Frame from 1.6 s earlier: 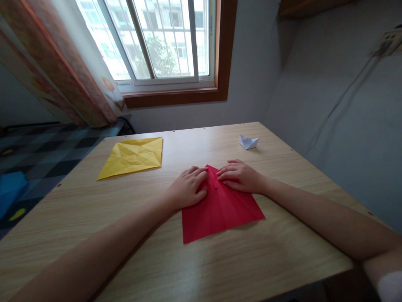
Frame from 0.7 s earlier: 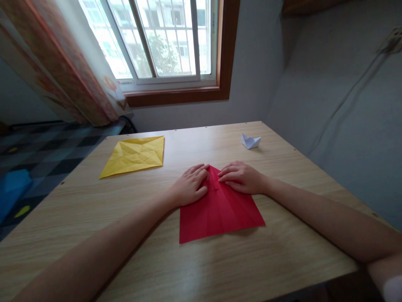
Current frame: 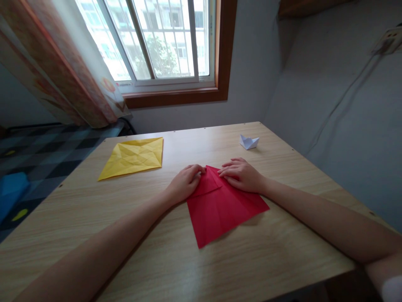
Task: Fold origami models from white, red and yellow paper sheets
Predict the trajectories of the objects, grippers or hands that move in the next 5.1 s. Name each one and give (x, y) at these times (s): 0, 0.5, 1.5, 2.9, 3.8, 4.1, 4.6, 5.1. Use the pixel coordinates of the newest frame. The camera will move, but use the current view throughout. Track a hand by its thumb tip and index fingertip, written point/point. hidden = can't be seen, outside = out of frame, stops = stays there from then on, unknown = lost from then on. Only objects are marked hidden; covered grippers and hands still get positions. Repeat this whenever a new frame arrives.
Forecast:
left hand: (201, 176)/(206, 175) (198, 178)/(206, 176) (207, 186)/(216, 179) (205, 186)/(213, 177) (206, 186)/(214, 180) (205, 186)/(213, 181) (205, 185)/(213, 180) (205, 185)/(215, 175)
right hand: (226, 178)/(220, 179) (227, 177)/(220, 178) (225, 180)/(219, 180) (226, 169)/(221, 169) (233, 163)/(222, 175) (230, 168)/(222, 178) (229, 172)/(221, 181) (230, 173)/(222, 183)

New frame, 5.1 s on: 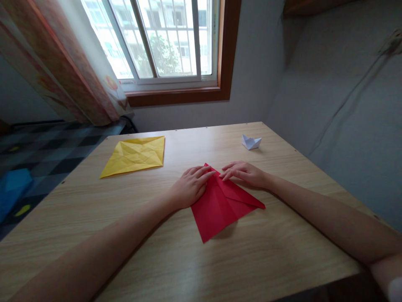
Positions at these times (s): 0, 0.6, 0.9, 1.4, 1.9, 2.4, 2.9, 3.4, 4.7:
right hand: (232, 172)/(223, 183) (231, 173)/(223, 183) (231, 173)/(224, 183) (229, 176)/(222, 182) (228, 177)/(222, 184) (228, 179)/(222, 184) (228, 179)/(221, 184) (229, 175)/(230, 188) (229, 174)/(220, 174)

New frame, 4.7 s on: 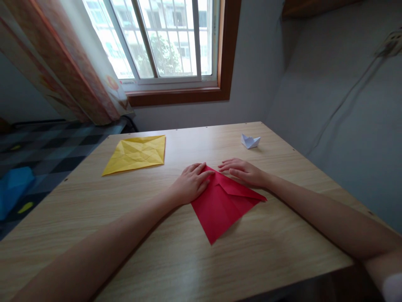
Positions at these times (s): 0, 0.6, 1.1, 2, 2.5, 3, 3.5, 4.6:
red origami paper: (224, 200) (223, 201) (224, 201) (217, 187) (215, 186) (214, 187) (215, 187) (219, 192)
right hand: (228, 172)/(219, 172) (231, 165)/(229, 180) (226, 182)/(217, 178) (225, 177)/(217, 170) (224, 179)/(217, 170) (224, 180)/(215, 171) (224, 180)/(215, 172) (224, 182)/(216, 175)

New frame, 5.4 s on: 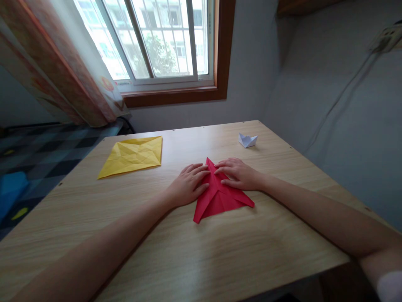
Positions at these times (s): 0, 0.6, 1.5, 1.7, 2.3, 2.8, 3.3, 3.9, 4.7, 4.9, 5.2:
red origami paper: (217, 192) (220, 195) (225, 198) (226, 199) (228, 201) (228, 201) (225, 198) (224, 192) (224, 184) (223, 186) (221, 191)
left hand: (209, 185)/(211, 174) (211, 189)/(213, 175) (208, 182)/(209, 170) (208, 183)/(207, 169) (209, 183)/(205, 167) (211, 187)/(205, 166) (210, 186)/(206, 166) (211, 193)/(212, 173) (211, 210)/(220, 178) (210, 189)/(218, 175) (212, 194)/(217, 175)
right hand: (222, 183)/(215, 176) (222, 185)/(214, 179) (223, 185)/(216, 182) (223, 184)/(216, 183) (223, 184)/(216, 185) (223, 184)/(217, 185) (222, 183)/(216, 182) (221, 176)/(216, 176) (224, 169)/(219, 168) (224, 172)/(218, 170) (225, 177)/(214, 174)

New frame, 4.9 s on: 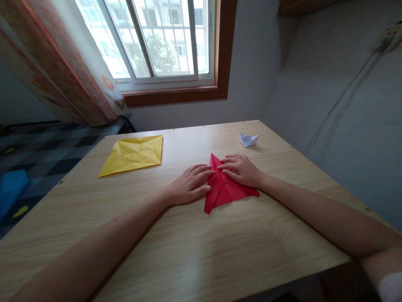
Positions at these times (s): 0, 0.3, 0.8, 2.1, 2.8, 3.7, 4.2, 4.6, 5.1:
red origami paper: (224, 185) (221, 191) (219, 192) (199, 176) (206, 182) (216, 202) (201, 194) (189, 176) (192, 172)
left hand: (210, 188)/(218, 174) (212, 194)/(218, 174) (210, 188)/(219, 178) (196, 172)/(198, 164) (203, 179)/(210, 172) (207, 192)/(222, 193) (210, 191)/(214, 189) (212, 187)/(208, 186) (211, 183)/(208, 181)

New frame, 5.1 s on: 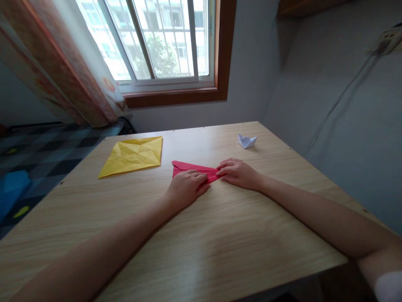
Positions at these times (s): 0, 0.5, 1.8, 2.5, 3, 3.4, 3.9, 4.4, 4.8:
left hand: (210, 184)/(207, 182) (209, 183)/(206, 184) (205, 181)/(201, 182) (207, 179)/(209, 166) (211, 186)/(216, 177) stops
right hand: (221, 178)/(217, 178) (221, 176)/(220, 177) (222, 174)/(222, 175) (222, 172)/(223, 175) (223, 170)/(223, 174) (222, 173)/(223, 174) (224, 170)/(225, 172) (224, 170)/(225, 171) (228, 169)/(222, 169)

